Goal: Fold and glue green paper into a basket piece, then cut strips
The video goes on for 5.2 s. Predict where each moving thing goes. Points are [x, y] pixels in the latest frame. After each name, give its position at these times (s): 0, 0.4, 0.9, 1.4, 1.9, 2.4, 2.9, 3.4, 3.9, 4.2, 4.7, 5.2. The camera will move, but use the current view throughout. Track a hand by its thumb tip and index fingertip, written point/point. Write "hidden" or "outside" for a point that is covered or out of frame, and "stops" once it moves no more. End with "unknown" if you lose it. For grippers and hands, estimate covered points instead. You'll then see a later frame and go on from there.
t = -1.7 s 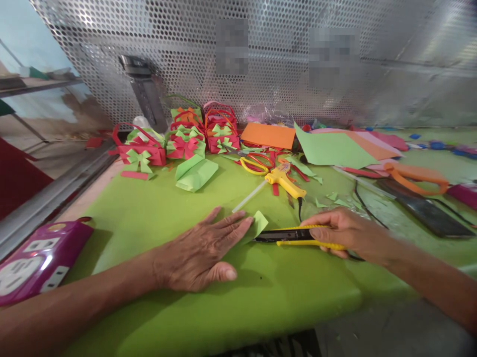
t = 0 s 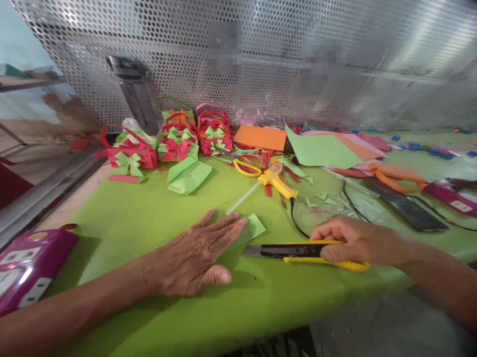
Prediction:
yellow and black utility knife: [304, 252] [297, 216] [273, 215] [288, 209] [321, 230] [322, 230] [317, 238] [314, 236] [307, 228] [310, 225] [295, 234] [285, 225]
green paper strip: [249, 231] [249, 230] [250, 229] [248, 222] hidden hidden hidden [249, 221] [248, 219] [248, 220] [247, 221] [218, 243]
left hand: [234, 288]/[250, 224] [233, 286]/[248, 223] [235, 288]/[249, 224] [238, 278]/[247, 218] unknown
right hand: [320, 256]/[315, 257] [303, 236]/[292, 232] [279, 219]/[284, 229] [297, 215]/[294, 217] [332, 232]/[317, 230] [333, 234]/[318, 232] [329, 239]/[316, 239] [323, 235]/[312, 237] [318, 229]/[308, 233] [315, 228]/[307, 229] [302, 236]/[288, 232] [291, 227]/[276, 222]

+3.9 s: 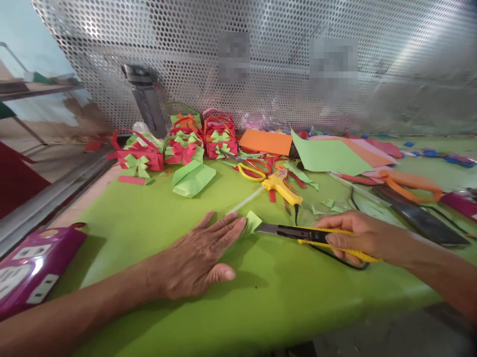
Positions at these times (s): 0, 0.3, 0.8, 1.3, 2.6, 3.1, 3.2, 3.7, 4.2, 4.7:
yellow and black utility knife: [312, 236] [314, 233] [298, 242] [288, 232] [284, 233] [284, 235] [284, 235] [281, 236] [279, 236] [277, 241]
green paper strip: [250, 225] [249, 226] [249, 227] [219, 248] [229, 235] stops
right hand: [322, 238]/[313, 241] [319, 237]/[312, 237] [305, 245]/[291, 239] [294, 235]/[279, 229] [291, 233]/[279, 226] [293, 236]/[281, 228] [292, 236]/[279, 228] [290, 237]/[278, 231] [288, 237]/[280, 236] [284, 243]/[278, 241]

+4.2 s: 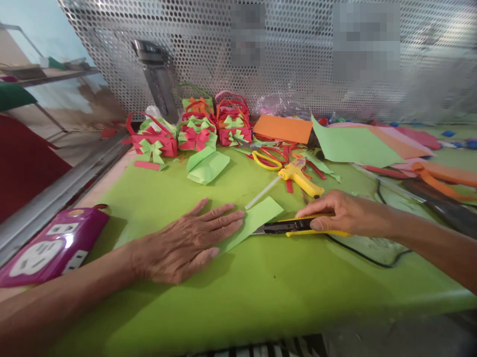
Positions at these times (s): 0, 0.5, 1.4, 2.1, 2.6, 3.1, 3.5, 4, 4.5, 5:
yellow and black utility knife: [297, 226] [295, 231] [279, 243] [264, 254] [258, 260] [242, 295] [272, 212] [254, 153] [246, 155] [246, 155]
green paper strip: [244, 227] [246, 224] [239, 230] [238, 235] [240, 233] [242, 231] [251, 228] [251, 231] [236, 215] [234, 210]
right hand: [308, 227]/[298, 227] [303, 233]/[294, 231] [289, 246]/[281, 248] [271, 260]/[267, 263] [263, 267]/[265, 271] [258, 300]/[246, 289] [284, 215]/[273, 209] [258, 156]/[253, 149] [254, 192]/[248, 180] [260, 202]/[250, 192]

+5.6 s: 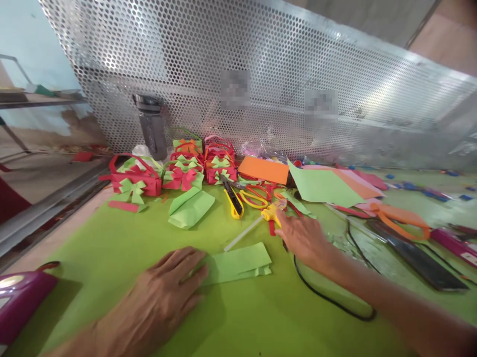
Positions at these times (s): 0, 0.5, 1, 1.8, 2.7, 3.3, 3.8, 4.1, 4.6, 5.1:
green paper strip: [221, 267] [220, 267] [221, 270] [222, 268] [225, 264] [229, 248] [221, 229] [235, 271] [226, 275] [224, 260]
yellow hot glue gun: [274, 213] [289, 206] [292, 213] [292, 205] stops
left hand: [202, 289]/[209, 273] [201, 288]/[210, 271] [201, 284]/[208, 271] [198, 285]/[208, 272] [206, 272]/[212, 268] [226, 286]/[225, 270] [223, 291]/[228, 272] [220, 286]/[230, 273] [217, 281]/[216, 290] [203, 264]/[195, 283]
right hand: [281, 228]/[276, 210] [306, 214]/[299, 210] [319, 219]/[305, 213] [316, 206]/[304, 208] [269, 270]/[257, 266] [269, 237]/[259, 239] [267, 257]/[260, 258] [254, 295]/[251, 293] [259, 274]/[249, 266] [270, 231]/[260, 235]

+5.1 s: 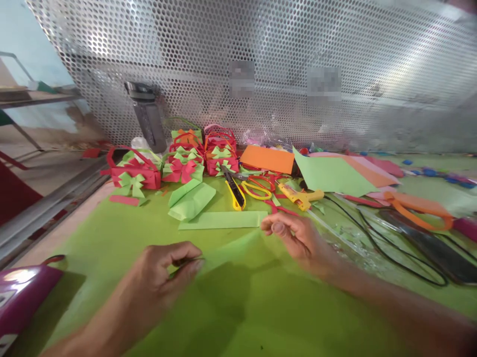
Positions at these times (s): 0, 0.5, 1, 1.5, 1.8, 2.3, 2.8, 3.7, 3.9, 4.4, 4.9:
left hand: [202, 258]/[196, 277] [200, 264]/[204, 270] [197, 270]/[199, 285] [203, 267]/[202, 282] [209, 266]/[209, 281] [207, 260]/[210, 277] [204, 260]/[200, 282] [206, 260]/[204, 281] stops
right hand: [272, 224]/[262, 228] [263, 236]/[260, 246] [255, 255]/[253, 266] [250, 258]/[255, 270] [252, 259]/[255, 271] [254, 254]/[255, 269] [253, 253]/[261, 262] [262, 248]/[265, 260] [266, 247]/[269, 259] stops

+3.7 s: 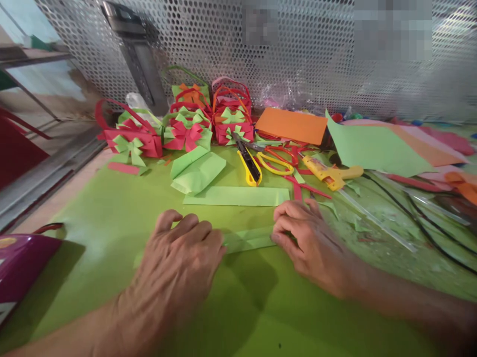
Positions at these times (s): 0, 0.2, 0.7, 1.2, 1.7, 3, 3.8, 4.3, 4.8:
left hand: [212, 240]/[210, 261] [213, 238]/[209, 261] [214, 240]/[209, 262] [213, 239]/[210, 259] [207, 243]/[218, 249] [216, 252]/[231, 248] [213, 253]/[226, 253] [218, 251]/[228, 252] [215, 250]/[233, 243]
right hand: [278, 230]/[281, 244] [284, 230]/[287, 243] [285, 230]/[288, 241] [284, 226]/[288, 242] [282, 228]/[285, 239] [301, 230]/[285, 229] [269, 245]/[289, 254] [281, 229]/[283, 238] [241, 245]/[238, 241]

